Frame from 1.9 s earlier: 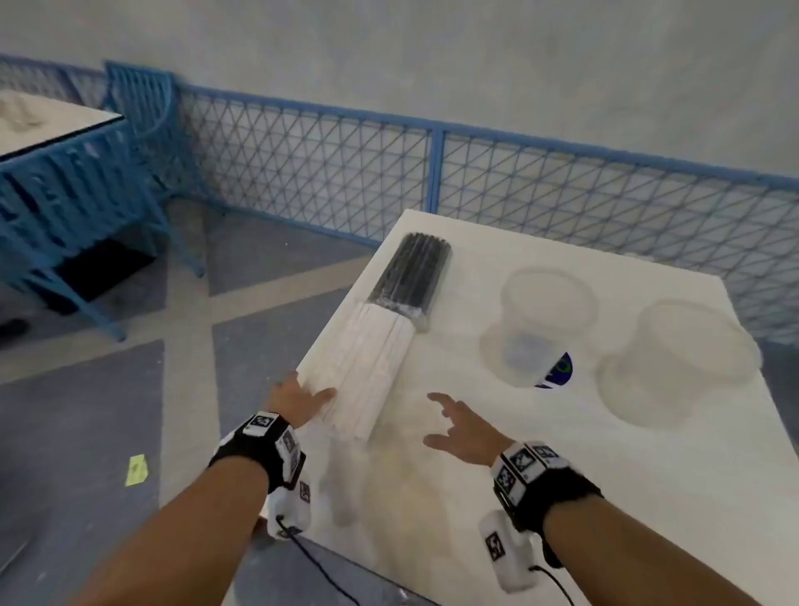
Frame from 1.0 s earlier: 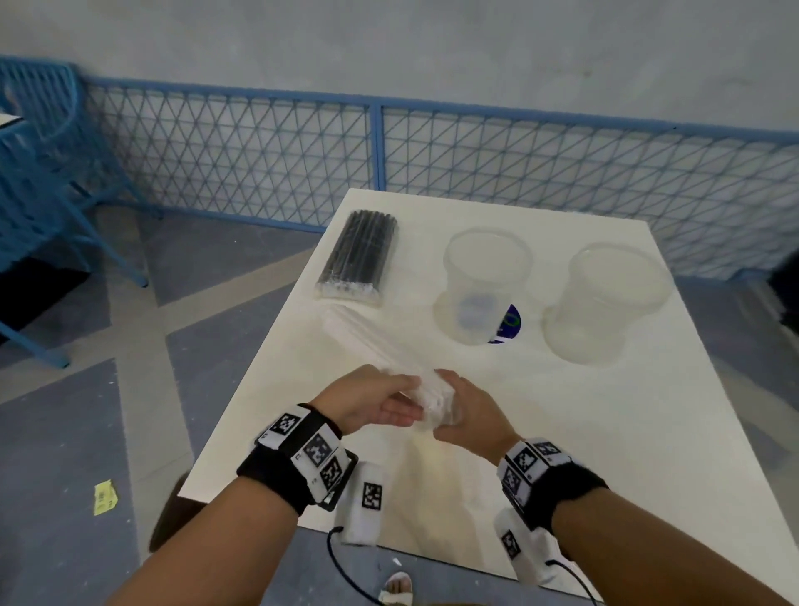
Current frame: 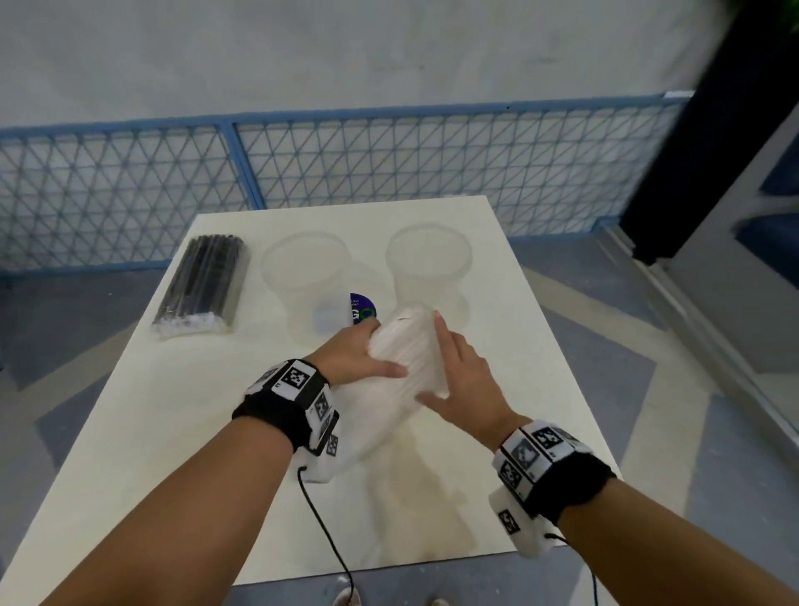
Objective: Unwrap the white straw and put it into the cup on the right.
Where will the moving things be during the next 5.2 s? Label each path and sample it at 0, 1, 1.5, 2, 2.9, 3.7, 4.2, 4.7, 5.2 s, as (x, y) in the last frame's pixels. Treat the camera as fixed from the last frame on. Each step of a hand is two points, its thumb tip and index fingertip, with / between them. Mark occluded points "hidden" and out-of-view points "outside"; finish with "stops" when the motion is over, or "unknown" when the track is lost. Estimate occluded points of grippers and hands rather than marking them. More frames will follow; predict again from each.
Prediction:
clear plastic pack of white straws: (381, 385) (410, 412) (408, 429) (414, 417) (379, 411) (315, 399) (296, 409) (293, 414) (313, 396)
bunch of white straws: hidden hidden hidden (424, 366) (435, 357) (444, 347) (470, 336) (487, 342) (497, 329)
left hand: (409, 371)/(392, 336) (414, 400)/(410, 373) (423, 402)/(424, 367) (406, 411)/(402, 387) (412, 403)/(412, 372) (362, 400)/(367, 375) (347, 392)/(345, 378) (325, 396)/(322, 371) (402, 256)/(376, 261)
right hand: (412, 396)/(434, 314) (477, 363)/(461, 356) (435, 375)/(426, 352) (462, 360)/(456, 355) (463, 322)/(475, 334) (474, 308)/(461, 309) (470, 302)/(467, 306) (490, 306)/(490, 309) (501, 281)/(500, 284)

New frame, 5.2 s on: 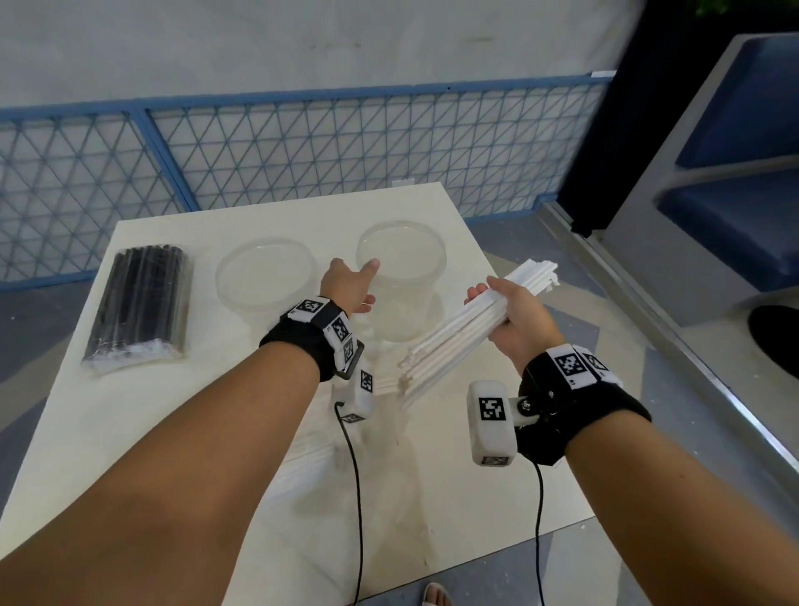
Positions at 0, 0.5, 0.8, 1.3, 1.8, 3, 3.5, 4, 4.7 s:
clear plastic pack of white straws: (312, 452) (312, 452) (312, 452) (312, 452) (287, 449) (280, 450) (285, 455) (301, 452) (291, 464)
clear plastic cup: (401, 277) (402, 296) (399, 296) (401, 303) stops
bunch of white straws: (477, 325) (490, 245) (454, 231) (391, 276) stops
bunch of white straws: hidden hidden hidden hidden hidden hidden hidden (337, 410) (381, 376)
left hand: (375, 259)/(345, 265) (375, 288)/(369, 281) (375, 289)/(367, 283) (371, 294)/(355, 286) (302, 405)/(292, 398) (315, 380)/(320, 379) (322, 385)/(326, 386) (330, 379)/(336, 380) (347, 419)/(330, 409)
right hand: (483, 279)/(481, 282) (508, 217)/(503, 223) (431, 224)/(436, 224) (438, 241)/(459, 240) (403, 393)/(384, 376) (336, 410)/(335, 394) (337, 421)/(330, 401) (364, 425)/(347, 400) (415, 372)/(405, 345)

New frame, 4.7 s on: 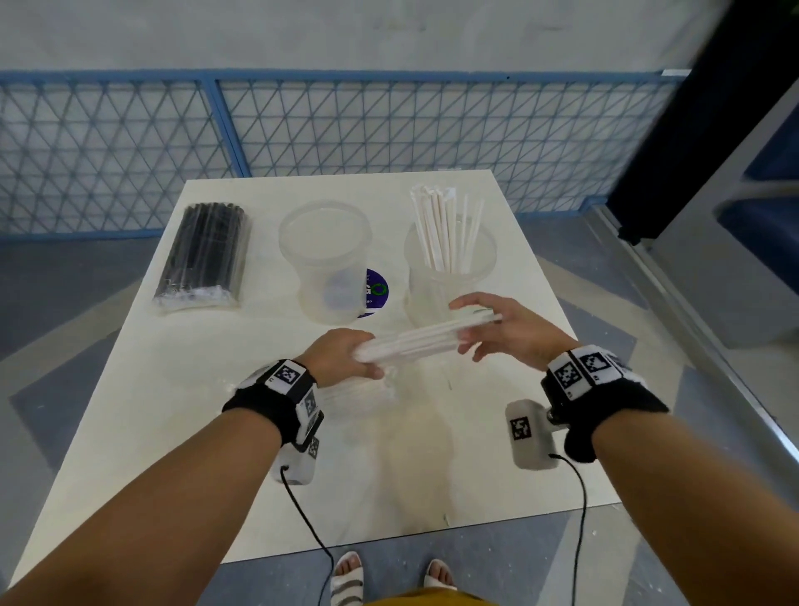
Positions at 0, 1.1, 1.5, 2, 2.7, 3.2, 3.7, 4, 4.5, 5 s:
clear plastic pack of white straws: (343, 394) (356, 405) (352, 411) (352, 411) (352, 411) (343, 407) (345, 387) (339, 377) (345, 386) (340, 386)
bunch of white straws: (422, 339) (514, 259) (561, 185) (487, 223) (474, 249) stops
left hand: (386, 375)/(372, 362) (371, 384)/(383, 386) (405, 250)/(390, 253) (426, 264)/(397, 255) (374, 352)/(368, 348) (354, 372)/(355, 372) (355, 345)/(350, 350) (353, 337)/(348, 342) (356, 336)/(351, 341) (352, 343)/(346, 347)
right hand: (457, 336)/(449, 312) (500, 223)/(501, 244) (576, 142)/(558, 171) (458, 217)/(466, 215) (428, 301)/(426, 302) (414, 391)/(404, 377) (383, 372)/(382, 353) (367, 375)/(371, 354) (371, 363)/(367, 354) (404, 357)/(396, 353)

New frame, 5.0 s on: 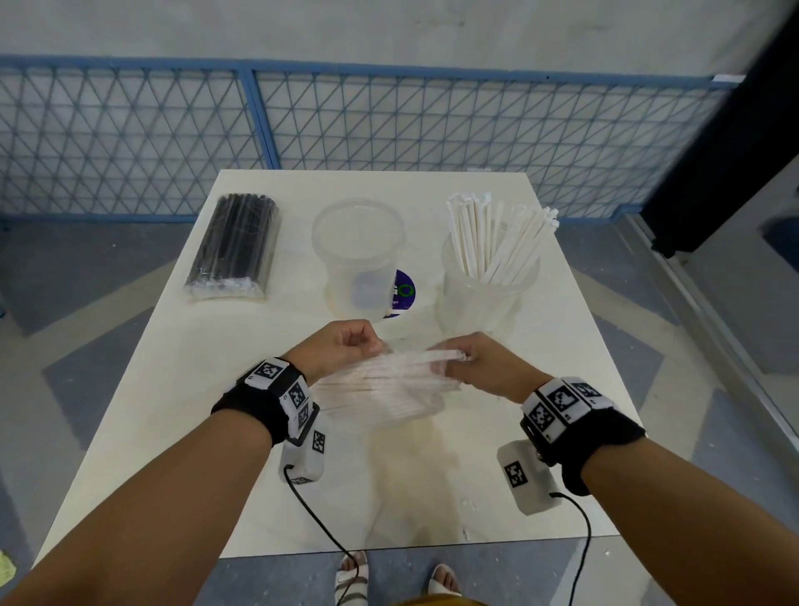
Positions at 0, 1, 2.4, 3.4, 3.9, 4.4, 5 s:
clear plastic pack of white straws: (368, 391) (383, 394) (378, 422) (378, 422) (373, 408) (393, 390) (403, 394)
bunch of white straws: (397, 365) (459, 331) (597, 213) (496, 247) hidden hidden hidden
left hand: (380, 345)/(374, 350) (428, 375)/(423, 362) (454, 256)/(435, 245) (463, 260)/(435, 248) (387, 380)/(377, 372) (403, 348)/(406, 362) (410, 345)/(421, 350)
right hand: (432, 364)/(424, 359) (483, 311)/(474, 302) (585, 178)/(568, 207) (482, 208)/(507, 179) (467, 340)/(462, 346) (433, 386)/(422, 361) (429, 392)/(425, 369)

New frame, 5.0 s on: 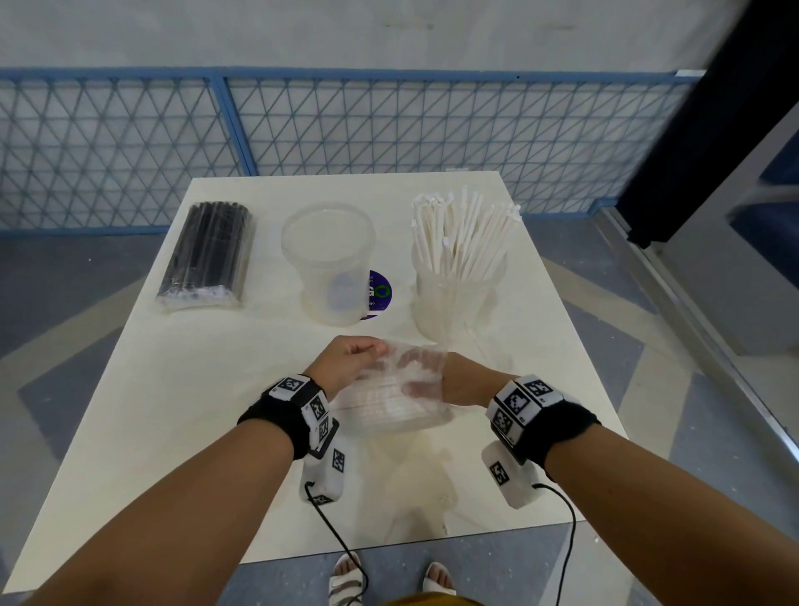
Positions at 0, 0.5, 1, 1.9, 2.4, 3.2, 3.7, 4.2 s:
clear plastic pack of white straws: (377, 394) (369, 397) (365, 405) (370, 418) (355, 429) stops
bunch of white straws: hidden (394, 371) (438, 342) (524, 287) (550, 192) (449, 218) (465, 229) hidden
left hand: (384, 345)/(395, 349) (375, 349)/(386, 355) (405, 389)/(399, 377) (388, 396)/(396, 377) (420, 250)/(400, 246) (422, 268)/(421, 245) (424, 265)/(422, 248) (401, 359)/(371, 334)
right hand: (403, 389)/(400, 368) (425, 359)/(418, 359) (471, 323)/(468, 320) (511, 245)/(513, 266) (552, 147)/(540, 173) (415, 232)/(440, 178) (439, 212)/(456, 174) (517, 275)/(513, 283)

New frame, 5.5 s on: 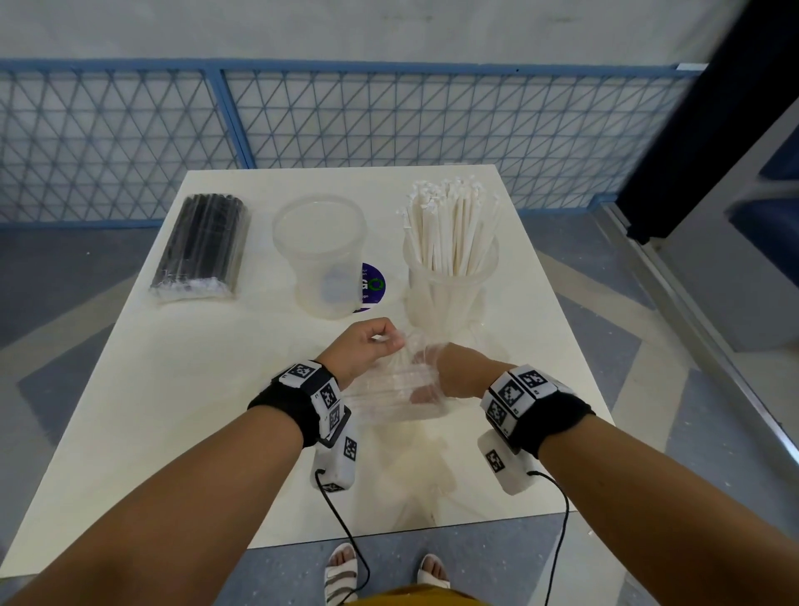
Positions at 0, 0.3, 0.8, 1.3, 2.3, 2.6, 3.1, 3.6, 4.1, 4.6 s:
bunch of white straws: hidden (384, 373) (396, 359) (440, 333) (522, 271) (549, 218) (496, 190) (436, 223) hidden hidden
left hand: (403, 341)/(393, 347) (398, 333)/(387, 340) (400, 327)/(390, 333) (420, 375)/(422, 341) (402, 386)/(411, 357) (425, 329)/(399, 291) (425, 263)/(400, 235) (424, 265)/(406, 235) (427, 264)/(410, 234) (409, 294)/(386, 278)
right hand: (412, 396)/(414, 361) (408, 381)/(403, 370) (419, 346)/(413, 337) (462, 310)/(457, 307) (507, 236)/(511, 248) (543, 172)/(547, 182) (456, 191)/(481, 189) (399, 227)/(413, 186) (433, 207)/(458, 167) (472, 199)/(477, 177)

